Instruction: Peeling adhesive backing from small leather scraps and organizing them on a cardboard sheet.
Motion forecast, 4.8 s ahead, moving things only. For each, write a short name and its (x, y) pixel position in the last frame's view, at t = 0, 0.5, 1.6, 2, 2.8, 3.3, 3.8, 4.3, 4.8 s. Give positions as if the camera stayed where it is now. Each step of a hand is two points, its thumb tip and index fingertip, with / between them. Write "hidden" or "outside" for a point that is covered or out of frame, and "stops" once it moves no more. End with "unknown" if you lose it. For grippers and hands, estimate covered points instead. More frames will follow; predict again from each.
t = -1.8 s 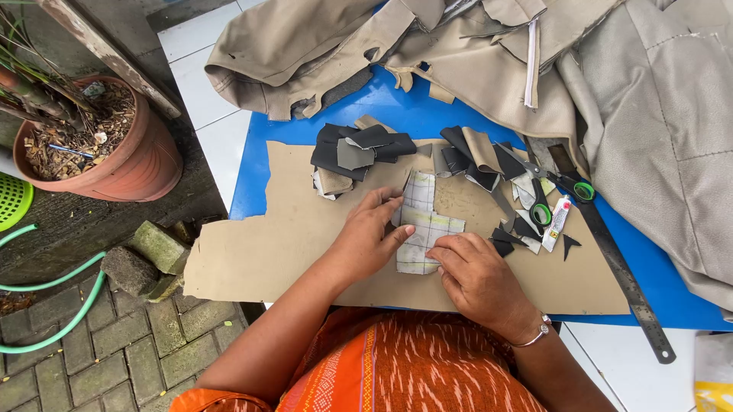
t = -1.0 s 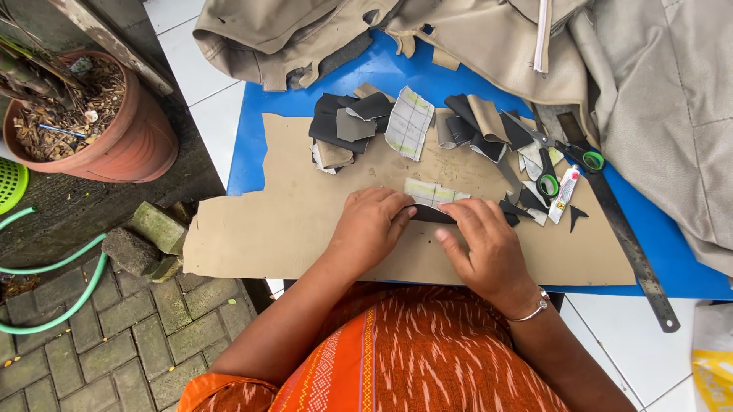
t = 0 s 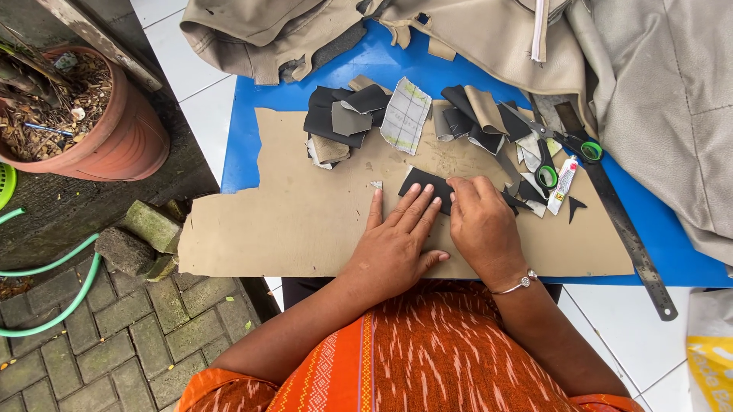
black leather scrap with grid backing: (429, 190) (421, 184) (439, 186) (436, 187) (494, 167) stops
rounded black scrap with grid backing: (405, 116) (405, 116) (405, 116) (405, 116) (416, 154) (425, 183) (424, 175) (427, 172) (430, 172)
left hand: (448, 258)/(438, 202) (438, 251)/(437, 200) (434, 238)/(429, 191) (433, 228)/(423, 185) (418, 209)/(413, 176) (415, 246)/(423, 202) (431, 235)/(427, 188) (430, 228)/(427, 188) (429, 228)/(429, 187)
right hand: (454, 194)/(448, 181) (416, 225)/(427, 182) (415, 256)/(431, 201) (419, 260)/(426, 208) (423, 242)/(419, 212) (431, 216)/(431, 191) (433, 204)/(434, 172) (429, 215)/(433, 179) (427, 221)/(434, 187)

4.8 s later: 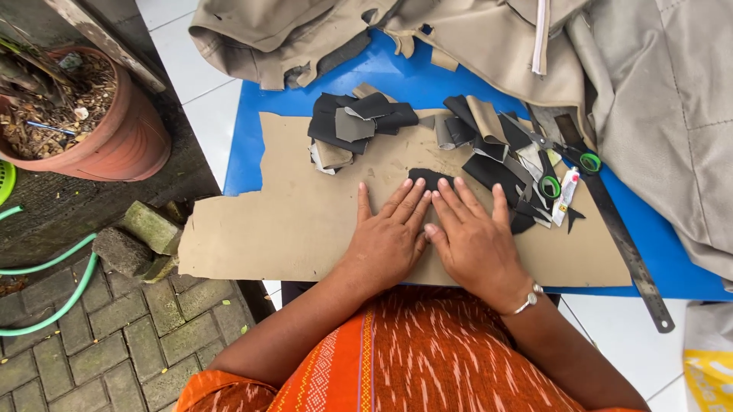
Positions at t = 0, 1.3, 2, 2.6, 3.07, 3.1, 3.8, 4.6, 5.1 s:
black leather scrap with grid backing: (493, 175) (454, 183) (428, 196) (429, 205) (391, 104) (387, 101) (369, 101) stops
rounded black scrap with grid backing: (429, 180) (388, 82) (384, 88) stops
beige leather scrap: (486, 120) (486, 120) (486, 120) (486, 120) (478, 114) (474, 111) (436, 152) (446, 148) (439, 174)
left hand: (428, 235)/(428, 195) (409, 183)/(406, 130) (423, 249)/(422, 209) (415, 220)/(418, 210) (377, 139)/(374, 100) (375, 135)/(370, 84) (408, 158)/(405, 129) (427, 183)/(424, 179) (411, 170)/(413, 175)
right hand: (426, 228)/(433, 195) (439, 232)/(447, 204) (420, 252)/(427, 210) (456, 224)/(451, 194) (471, 172)/(480, 139) (470, 172)/(481, 136) (458, 176)/(461, 145) (447, 176)/(444, 182) (465, 176)/(457, 177)

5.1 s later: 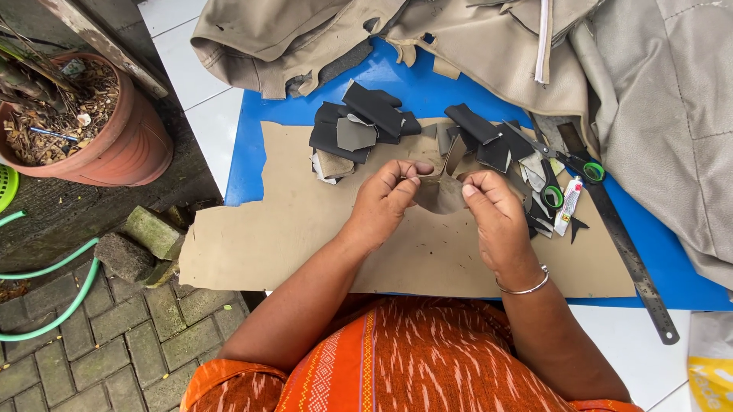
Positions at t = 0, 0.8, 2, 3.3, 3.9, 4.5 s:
beige leather scrap: (443, 183) (439, 174) (441, 214) (446, 210) (442, 214) (413, 99)
left hand: (415, 177)/(417, 183) (404, 174)/(404, 173) (450, 292)/(443, 232) (444, 279)/(439, 230) (430, 239)/(433, 226) (391, 138)/(386, 109)
right hand: (470, 184)/(462, 185) (467, 202)/(536, 134) (451, 218)/(451, 198) (438, 272)/(448, 221) (444, 258)/(449, 217) (481, 153)/(483, 124)

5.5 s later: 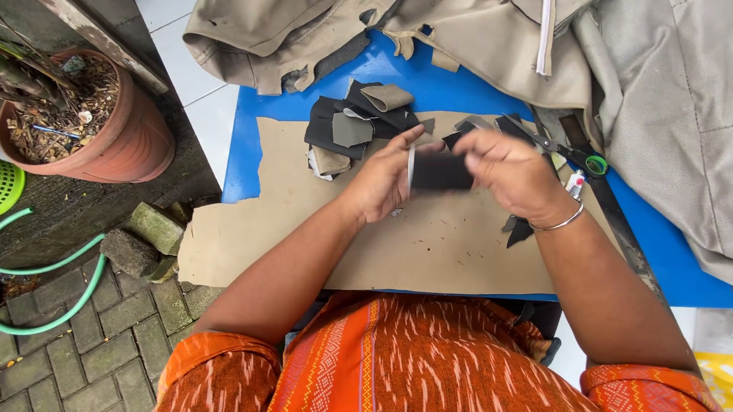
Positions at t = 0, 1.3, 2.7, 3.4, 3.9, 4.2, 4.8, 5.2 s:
square black scrap with grid backing: (440, 172) (429, 144) (433, 168) (433, 153) (427, 154) (436, 170) (435, 167) (428, 156)
left hand: (427, 152)/(424, 128) (427, 164)/(425, 155) (426, 167)/(424, 166) (404, 150)/(405, 154) (393, 144)/(400, 145) (403, 149)/(413, 152) (423, 167)/(417, 148) (409, 159)/(414, 140)
right hand: (470, 159)/(460, 141) (435, 167)/(434, 152) (437, 168)/(442, 171) (462, 157)/(466, 157) (482, 135)/(467, 130) (446, 162)/(447, 137) (442, 164)/(445, 139) (464, 177)/(442, 130)

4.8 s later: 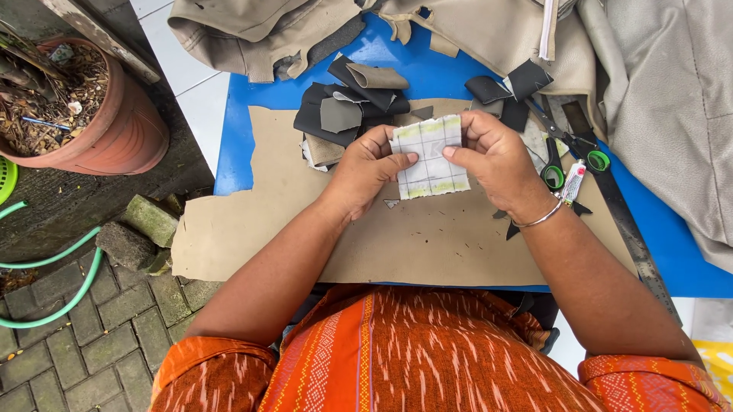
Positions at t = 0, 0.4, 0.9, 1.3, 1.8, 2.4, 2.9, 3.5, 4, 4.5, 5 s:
square black scrap with grid backing: (431, 157) (424, 146) (436, 157) (423, 166) (420, 165) (422, 163) (424, 161) (424, 165) (430, 162) (390, 72) (418, 86)
narrow black scrap with grid backing: (486, 89) (486, 89) (486, 89) (486, 89) (486, 89) (486, 89) (486, 89) (486, 89) (478, 90) (482, 90) (446, 113)
left hand: (418, 157)/(412, 137) (404, 149)/(409, 129) (443, 224)/(436, 160) (454, 252)/(434, 183) (454, 236)/(429, 177) (443, 224)/(428, 175) (438, 225)/(427, 178) (414, 216)/(421, 183) (401, 177)/(406, 170) (413, 119)/(419, 86) (427, 134)/(419, 93)
right hand: (437, 153)/(441, 127) (461, 167)/(437, 119) (442, 163)/(444, 130) (438, 173)/(436, 155) (439, 168)/(441, 157) (431, 207)/(426, 165) (433, 214)/(440, 174) (438, 206)/(436, 177) (477, 108)/(479, 83) (490, 100)/(488, 92) (468, 106)/(462, 89)

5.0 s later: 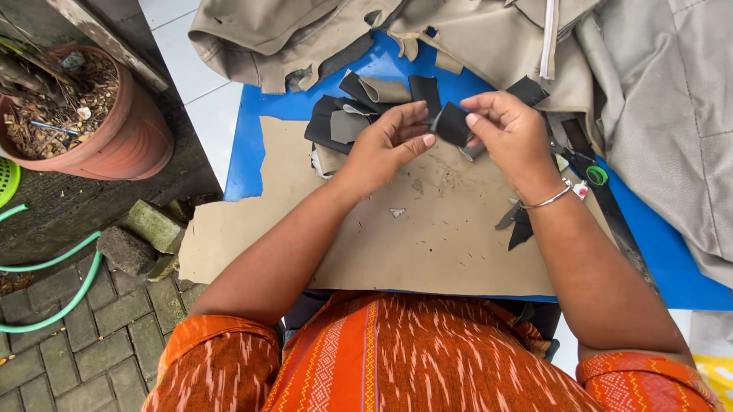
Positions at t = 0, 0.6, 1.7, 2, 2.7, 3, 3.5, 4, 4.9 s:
narrow black scrap with grid backing: (452, 124) (438, 135) (440, 155) (429, 177) (431, 166) (434, 161) (432, 160) (430, 160) (441, 155)
left hand: (434, 143)/(426, 105) (422, 135)/(427, 135) (410, 173)/(414, 183) (404, 177)/(402, 173) (416, 181)/(416, 151) (430, 206)/(431, 173) (437, 214)/(430, 173) (438, 219)/(428, 174) (431, 166)/(429, 156)
right hand: (473, 118)/(467, 102) (434, 152)/(440, 127) (468, 131)/(468, 131) (441, 144)/(428, 146) (448, 172)/(446, 150) (449, 165)/(451, 151) (446, 159)/(446, 151) (453, 158)/(450, 162) (496, 125)/(494, 118)

